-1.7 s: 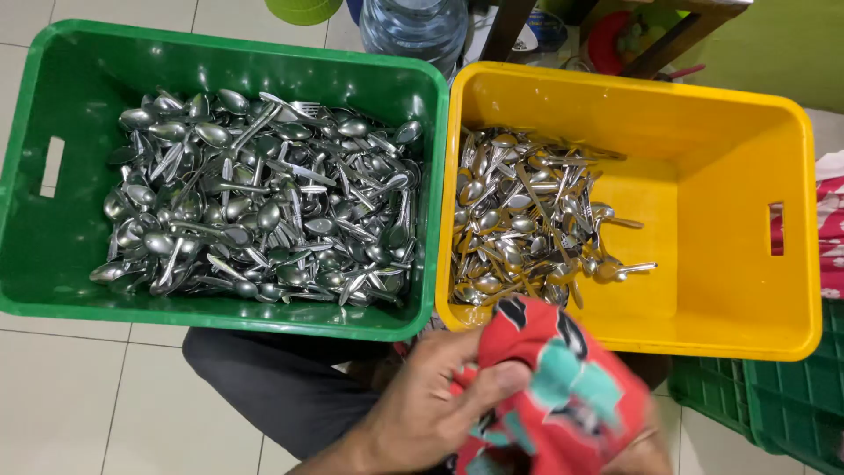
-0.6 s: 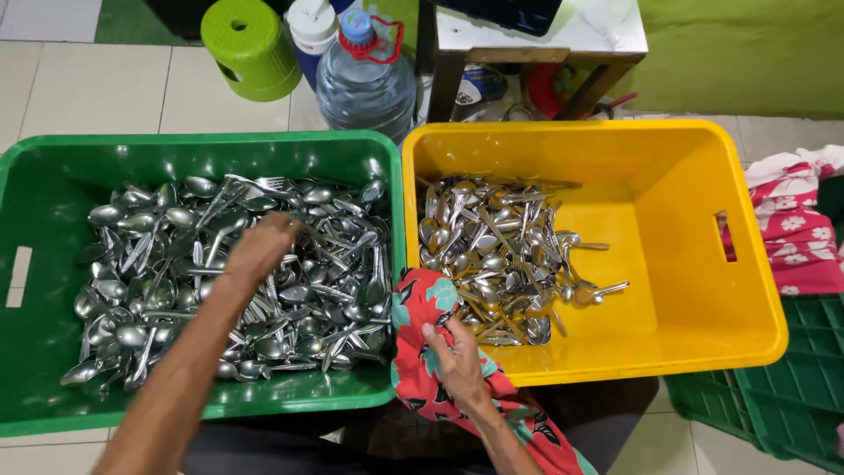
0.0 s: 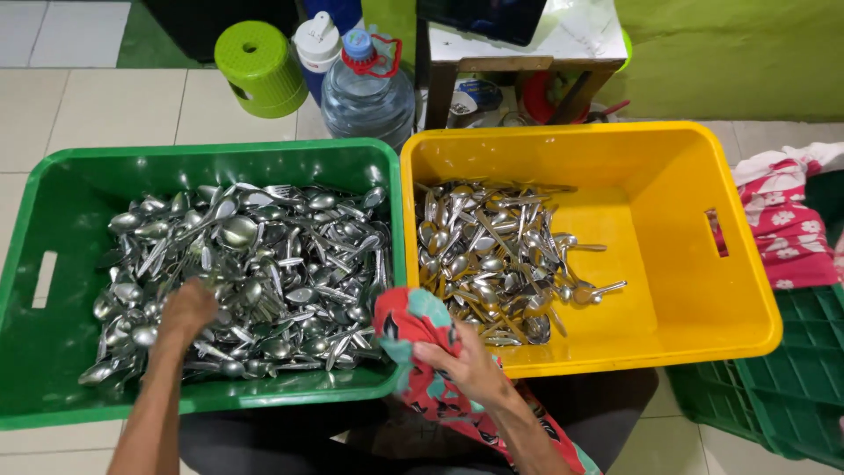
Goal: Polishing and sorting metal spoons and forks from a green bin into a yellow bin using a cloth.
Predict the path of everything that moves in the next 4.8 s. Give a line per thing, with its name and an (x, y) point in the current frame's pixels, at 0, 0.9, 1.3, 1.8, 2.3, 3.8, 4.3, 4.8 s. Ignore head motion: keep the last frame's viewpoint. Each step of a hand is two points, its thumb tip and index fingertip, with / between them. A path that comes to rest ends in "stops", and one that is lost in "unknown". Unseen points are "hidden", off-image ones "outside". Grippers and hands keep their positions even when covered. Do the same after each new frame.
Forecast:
red floral cloth: (442, 376) (448, 363) (435, 362) (443, 354) (440, 343) (443, 372) (441, 367) (424, 375)
large round serving spoon: (218, 257) (360, 321) (352, 318) (355, 286) (309, 280) (338, 310) (348, 298) (345, 291)
left hand: (208, 300)/(204, 305) (353, 356)/(367, 366) (344, 352)/(361, 356) (321, 337)/(340, 338) (302, 334)/(324, 337) (318, 371)/(333, 373) (313, 355)/(308, 345) (366, 364)/(342, 320)
right hand: (421, 348)/(420, 339) (372, 269)/(377, 259) (379, 278)/(373, 259) (353, 339)/(343, 327) (406, 215)/(407, 205) (379, 281)/(366, 273) (376, 270)/(391, 268) (377, 272)/(370, 274)

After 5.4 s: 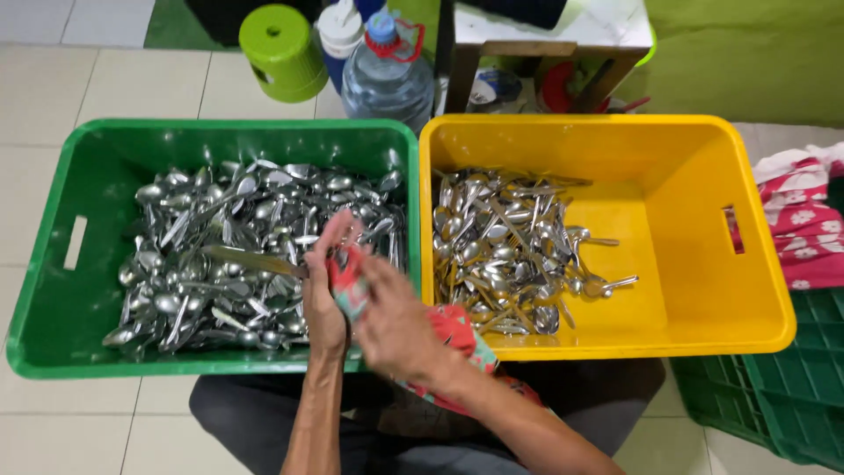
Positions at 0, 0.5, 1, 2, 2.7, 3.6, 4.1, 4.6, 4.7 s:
red floral cloth: (442, 343) (436, 354) (448, 359) (445, 332) (442, 353) (455, 375) (441, 379) (476, 377) (478, 357)
large round serving spoon: (283, 267) (323, 241) (356, 274) (312, 307) (350, 260) (340, 238) (341, 247) (380, 266) (384, 278)
left hand: (307, 250)/(335, 215) (339, 269)/(355, 247) (351, 289)/(360, 278) (299, 260)/(308, 267) (347, 217)/(349, 244) (333, 224)/(364, 234) (368, 289)/(384, 263) (373, 289)/(401, 289) (382, 296)/(405, 302)
right hand: (361, 313)/(353, 282) (358, 309)/(363, 304) (421, 258)/(415, 251) (444, 245)/(418, 233) (383, 278)/(376, 285) (386, 322)/(377, 332) (403, 318)/(395, 330) (444, 252)/(442, 226) (398, 268)/(388, 243)

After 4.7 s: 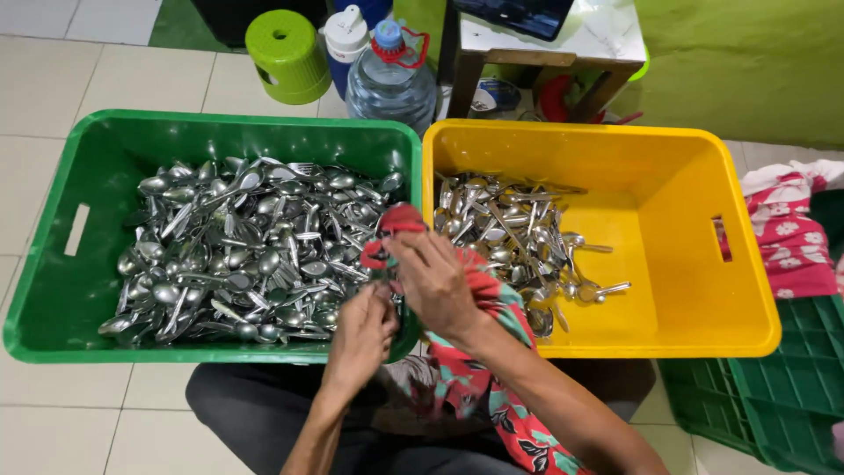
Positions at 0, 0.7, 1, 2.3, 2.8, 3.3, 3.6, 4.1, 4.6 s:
red floral cloth: (477, 350) (482, 341) (484, 341) (486, 353) (473, 410) (508, 332) (542, 412) (477, 414) (538, 391)
large round serving spoon: (386, 270) (380, 296) (392, 296) (335, 271) (419, 232) (462, 266) (489, 286) stops
left hand: (383, 290)/(405, 296) (386, 320)/(392, 323) (384, 330)/(387, 305) (317, 239)/(327, 214) (382, 200)/(365, 162) (394, 371)/(411, 351) (465, 456)/(471, 472) (436, 363)/(451, 369) (527, 425)/(526, 411)
right hand: (401, 261)/(393, 235) (399, 256)/(386, 239) (396, 259)/(388, 236) (375, 317)/(360, 305) (397, 450)/(390, 440) (601, 281)/(594, 252) (573, 346)/(534, 298) (554, 452)/(532, 428) (589, 403)/(560, 354)

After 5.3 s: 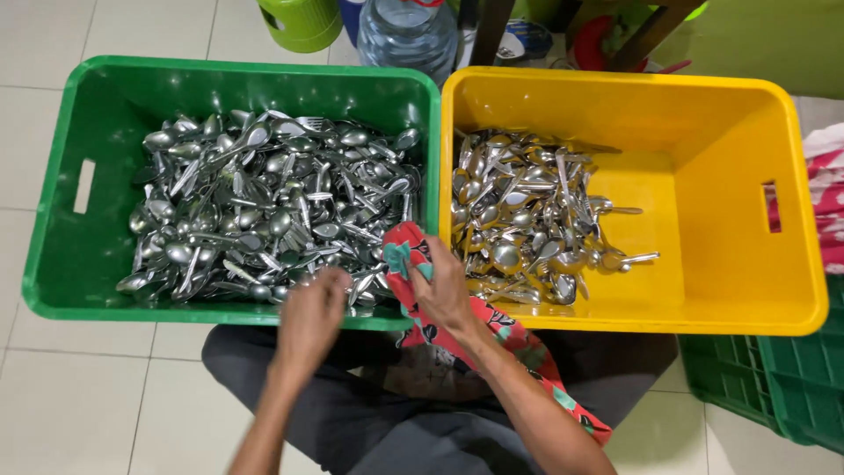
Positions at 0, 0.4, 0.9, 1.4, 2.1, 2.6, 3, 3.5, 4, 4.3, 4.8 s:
red floral cloth: (468, 323) (475, 331) (476, 333) (445, 311) (441, 324) (440, 317) (438, 321) (439, 317) (435, 320) (442, 320) (427, 331)
metal tablespoon: hidden hidden (223, 191) (344, 229) (363, 256) (341, 245) (361, 256) (359, 259) (380, 249) (398, 240) (378, 281)
left hand: (350, 285)/(348, 281) (298, 231)/(300, 230) (234, 230)/(223, 209) (324, 264)/(335, 266) (356, 281)/(363, 285) (332, 279)/(340, 278) (353, 285)/(365, 285) (337, 297)/(339, 292) (394, 292)/(372, 270) (438, 348)/(429, 318) (322, 215)/(360, 222)
right hand: (409, 264)/(413, 236) (409, 258)/(417, 246) (395, 275)/(405, 240) (404, 201)/(412, 185) (388, 232)/(383, 220) (382, 211)/(404, 191) (376, 231)/(375, 211) (378, 222)/(375, 197) (394, 222)/(391, 218) (401, 208)/(405, 223) (380, 243)/(391, 245)

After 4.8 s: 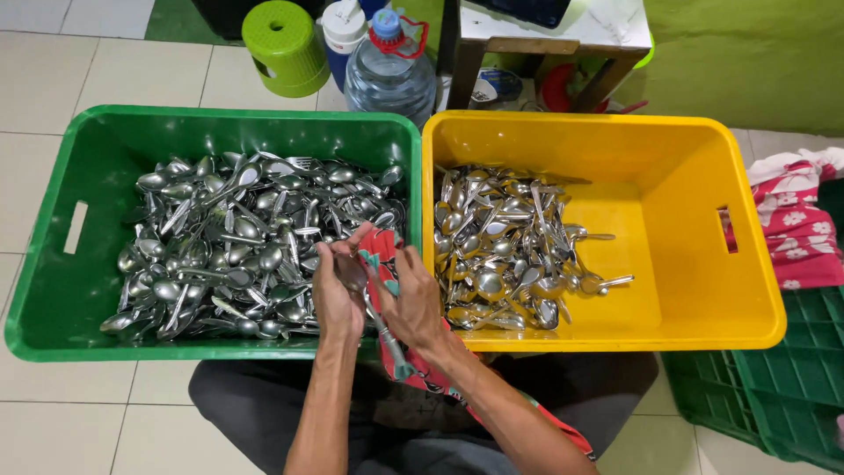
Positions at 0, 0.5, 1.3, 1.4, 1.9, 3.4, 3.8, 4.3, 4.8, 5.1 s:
red floral cloth: (415, 350) (414, 361) (450, 388) (454, 391) (461, 373) (475, 388) (466, 402) (498, 397) (488, 398) (477, 378)
metal tablespoon: (368, 303) (378, 333) (358, 292) (359, 298) (368, 290) (428, 344) (411, 371) (356, 296) hidden hidden
left hand: (314, 243)/(350, 248) (345, 254)/(358, 241) (310, 246)/(333, 230) (313, 244)/(338, 231) (323, 232)/(340, 243) (410, 322)/(399, 296) (413, 294)/(438, 293) (335, 260)/(361, 261) (304, 225)/(317, 229) (277, 238)/(278, 237)
right hand: (369, 267)/(379, 268) (370, 321)/(363, 294) (389, 344)/(392, 329) (391, 348)/(391, 344) (391, 353)/(383, 328) (422, 312)/(418, 305) (408, 336)/(409, 345) (387, 369)/(385, 351) (395, 344)/(392, 333) (385, 306)/(396, 305)

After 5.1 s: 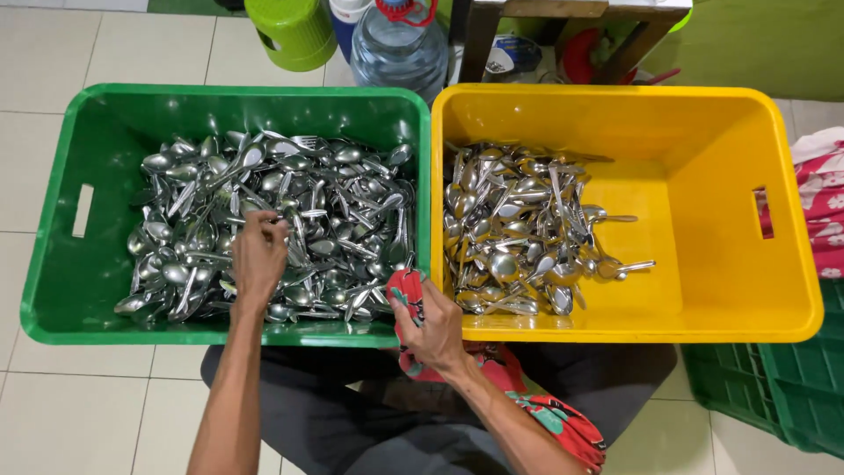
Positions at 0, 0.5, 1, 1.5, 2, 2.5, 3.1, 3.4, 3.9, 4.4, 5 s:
red floral cloth: (488, 376) (489, 375) (493, 378) (434, 371) (431, 366) (425, 345) (424, 353) (424, 349) (428, 351) (419, 354) (449, 373)
metal fork: hidden hidden hidden (322, 283) (356, 283) (358, 278) (329, 281) (341, 275) (356, 285) (309, 262) (353, 267)
left hand: (282, 225)/(283, 224) (340, 226)/(330, 197) (329, 182)/(328, 180) (304, 292)/(308, 275) (344, 311)/(356, 300) (342, 320)/(355, 308) (307, 324)/(332, 313) (327, 316)/(339, 312) (342, 323)/(349, 320) (312, 317)/(315, 315) (355, 327)/(371, 331)
right hand: (392, 300)/(405, 298) (393, 306)/(396, 292) (395, 309)/(402, 300) (410, 272)/(404, 256) (375, 258)/(370, 242) (379, 240)/(381, 229) (372, 244)/(384, 238) (375, 245)/(386, 243) (368, 260)/(366, 245) (390, 244)/(398, 241) (477, 332)/(467, 347)

